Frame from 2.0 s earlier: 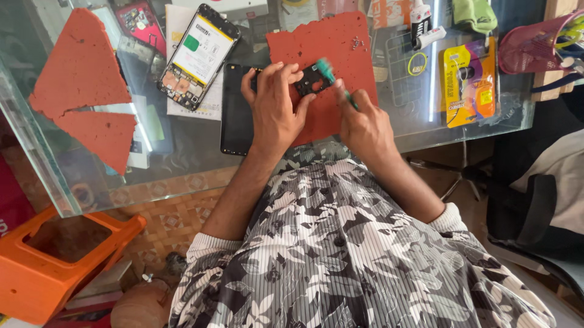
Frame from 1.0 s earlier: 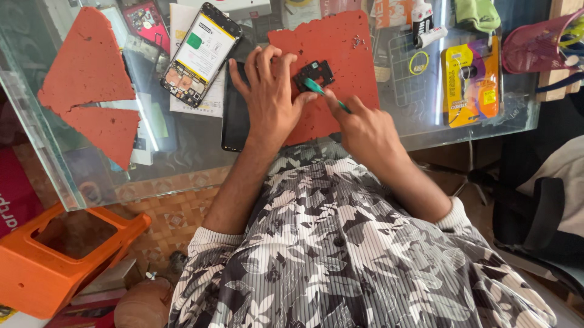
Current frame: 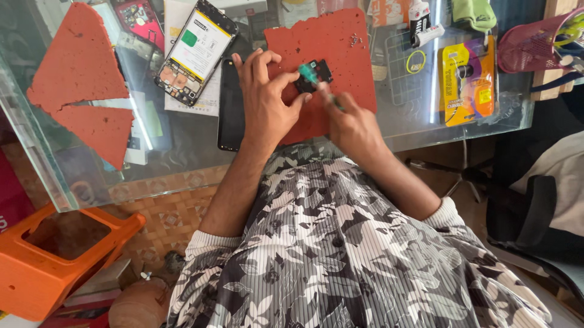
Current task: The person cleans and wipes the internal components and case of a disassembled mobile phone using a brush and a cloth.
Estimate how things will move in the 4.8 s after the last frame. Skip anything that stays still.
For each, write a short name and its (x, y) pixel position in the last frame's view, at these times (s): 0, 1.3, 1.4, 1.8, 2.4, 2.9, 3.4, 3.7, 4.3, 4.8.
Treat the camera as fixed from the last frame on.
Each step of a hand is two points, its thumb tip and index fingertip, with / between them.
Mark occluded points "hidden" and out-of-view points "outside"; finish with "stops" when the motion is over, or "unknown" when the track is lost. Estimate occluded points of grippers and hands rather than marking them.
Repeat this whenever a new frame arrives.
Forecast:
teal toothbrush: (325, 90) (339, 81) (341, 85) (341, 89) (331, 84) (330, 96) (336, 100) (341, 101) (322, 107) (323, 87)
left hand: (308, 97)/(296, 78) (313, 99)/(301, 61) (314, 97)/(299, 58) (313, 98)/(302, 70) (312, 97)/(300, 70) (314, 98)/(299, 67) (313, 94)/(298, 66) (308, 95)/(300, 69) (305, 104)/(299, 71) (309, 98)/(302, 56)
right hand: (342, 112)/(330, 81) (349, 111)/(340, 79) (347, 109)/(339, 79) (352, 118)/(342, 87) (342, 112)/(333, 80) (347, 126)/(332, 91) (349, 124)/(334, 94) (355, 125)/(340, 97) (340, 130)/(320, 101) (341, 118)/(326, 87)

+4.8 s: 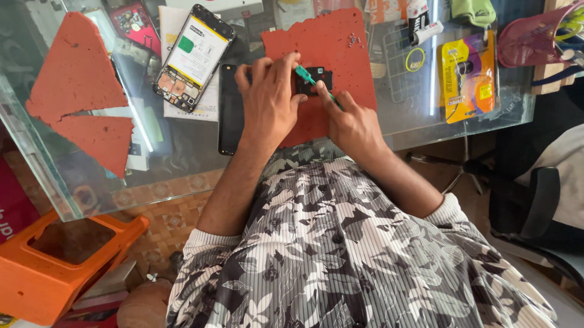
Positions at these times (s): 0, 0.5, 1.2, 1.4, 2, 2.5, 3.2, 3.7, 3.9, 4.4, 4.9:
teal toothbrush: (318, 87) (342, 87) (339, 84) (341, 104) (336, 86) (333, 86) (321, 81) (338, 88) (344, 88) (335, 88) (354, 105)
small black plastic phone inner cover: (313, 81) (314, 80) (314, 79) (313, 79) (315, 79) (312, 79) (311, 81) (313, 79) (314, 80) (319, 77) (321, 71)
left hand: (305, 98)/(296, 56) (305, 95)/(304, 70) (308, 95)/(302, 79) (310, 95)/(303, 79) (308, 95)/(302, 82) (310, 94)/(304, 78) (311, 91)/(297, 73) (311, 93)/(299, 70) (309, 93)/(305, 67) (304, 89)/(300, 76) (308, 74)/(306, 63)
right hand: (337, 117)/(321, 87) (351, 113)/(342, 85) (351, 113)/(341, 82) (353, 131)/(344, 99) (346, 113)/(338, 81) (345, 117)/(335, 83) (335, 105)/(324, 75) (348, 112)/(341, 83) (354, 113)/(345, 85) (347, 118)/(337, 83) (367, 127)/(355, 103)

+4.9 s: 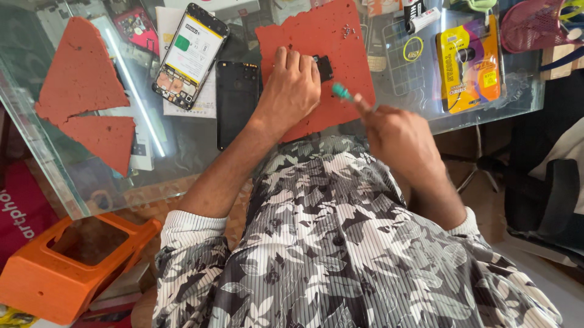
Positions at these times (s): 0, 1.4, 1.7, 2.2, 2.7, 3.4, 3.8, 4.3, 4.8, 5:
teal toothbrush: (357, 101) (335, 81) (320, 85) (326, 97) (322, 101) (336, 105) (346, 92) (322, 86) (332, 82) (340, 85)
small black plastic phone inner cover: (322, 68) (311, 78) (312, 74) (313, 74) (315, 76) stops
left hand: (310, 72)/(307, 61) (311, 93)/(300, 60) (314, 91)/(295, 60) (311, 93)/(295, 64) (308, 109)/(299, 69) (308, 95)/(294, 70) (307, 94)/(296, 70) (306, 96)/(293, 72) (308, 96)/(289, 57) (308, 95)/(300, 68)
right hand: (370, 123)/(357, 99) (342, 105)/(333, 74) (333, 111)/(319, 81) (341, 120)/(324, 90) (341, 126)/(320, 96) (351, 130)/(335, 99) (354, 121)/(344, 91) (338, 111)/(322, 81) (343, 107)/(332, 77) (350, 108)/(342, 78)

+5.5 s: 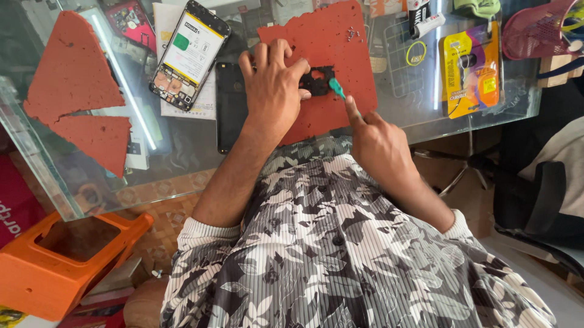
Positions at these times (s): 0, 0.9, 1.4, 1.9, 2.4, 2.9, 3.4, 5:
teal toothbrush: (347, 99) (323, 93) (344, 86) (347, 90) (413, 76) (408, 80) stops
small black plastic phone inner cover: (316, 80) (316, 79) (314, 80) (314, 80) (314, 85) (221, 101) (223, 106) (217, 106)
left hand: (310, 96)/(304, 73) (311, 97)/(300, 71) (310, 96)/(300, 73) (309, 96)/(299, 72) (305, 87)/(298, 77) (218, 84)/(207, 86) (211, 87)/(204, 85) (320, 75)/(325, 71)
right hand: (359, 127)/(350, 92) (340, 120)/(327, 88) (350, 117)/(343, 83) (355, 127)/(347, 92) (400, 107)/(409, 75) (498, 9)/outside outside (375, 64)/(397, 40)

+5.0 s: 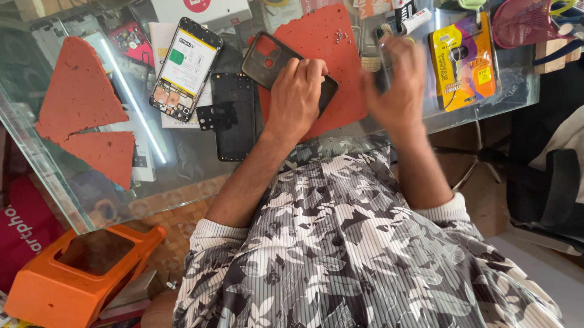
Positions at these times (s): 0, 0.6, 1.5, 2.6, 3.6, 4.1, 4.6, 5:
teal toothbrush: (398, 79) (398, 79) (398, 79) (398, 79) (398, 79) (398, 79) (398, 79) (401, 52)
dark phone case: (285, 73) (276, 56) stops
clear spray bottle: hidden hidden (346, 135) (336, 108) (341, 105) hidden hidden hidden
tiny round phone component: hidden hidden (290, 67) (304, 77) (307, 81) (302, 93) (297, 103) (293, 110)
left hand: (316, 79)/(320, 75) (282, 85)/(289, 82) (283, 76)/(284, 51) (306, 87)/(301, 61) (305, 90)/(292, 56) (295, 107)/(294, 98) (298, 105)/(296, 94) (296, 119)/(290, 114)
right hand: (368, 64)/(389, 39) outside (358, 129)/(346, 54) (324, 110)/(320, 62) (330, 106)/(326, 63) unknown

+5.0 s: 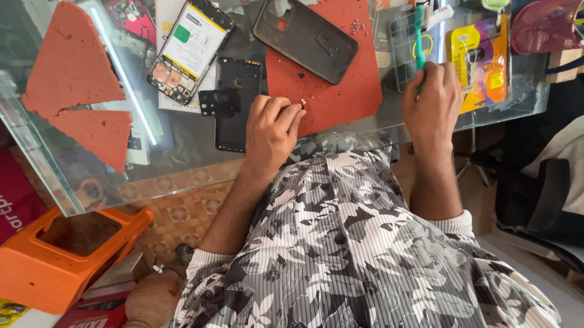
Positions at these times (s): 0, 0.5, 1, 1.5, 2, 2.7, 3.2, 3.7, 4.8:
teal toothbrush: (420, 53) (334, 112) (333, 111) (362, 101) (330, 90) (338, 52) (325, 99) (330, 104) (344, 100)
dark phone case: (306, 39) (306, 39) (306, 39) (306, 39) (303, 42) (289, 8) hidden hidden hidden
tiny round phone component: (302, 103) (303, 107) (302, 105) (302, 102) hidden hidden (294, 89) (298, 87) (294, 90)
left hand: (304, 112)/(298, 107) (305, 114)/(303, 110) (307, 112)/(301, 112) (308, 111)/(301, 109) (301, 117)/(297, 113) (290, 100)/(287, 98) (295, 96)/(292, 97) (301, 91)/(292, 90) (298, 95)/(288, 96)
right hand: (418, 77)/(424, 70) (352, 129)/(335, 111) (350, 131)/(339, 106) (372, 119)/(366, 95) (328, 95)/(335, 74) (349, 60)/(350, 37) (348, 117)/(332, 94) (346, 124)/(334, 98) (364, 116)/(353, 89)

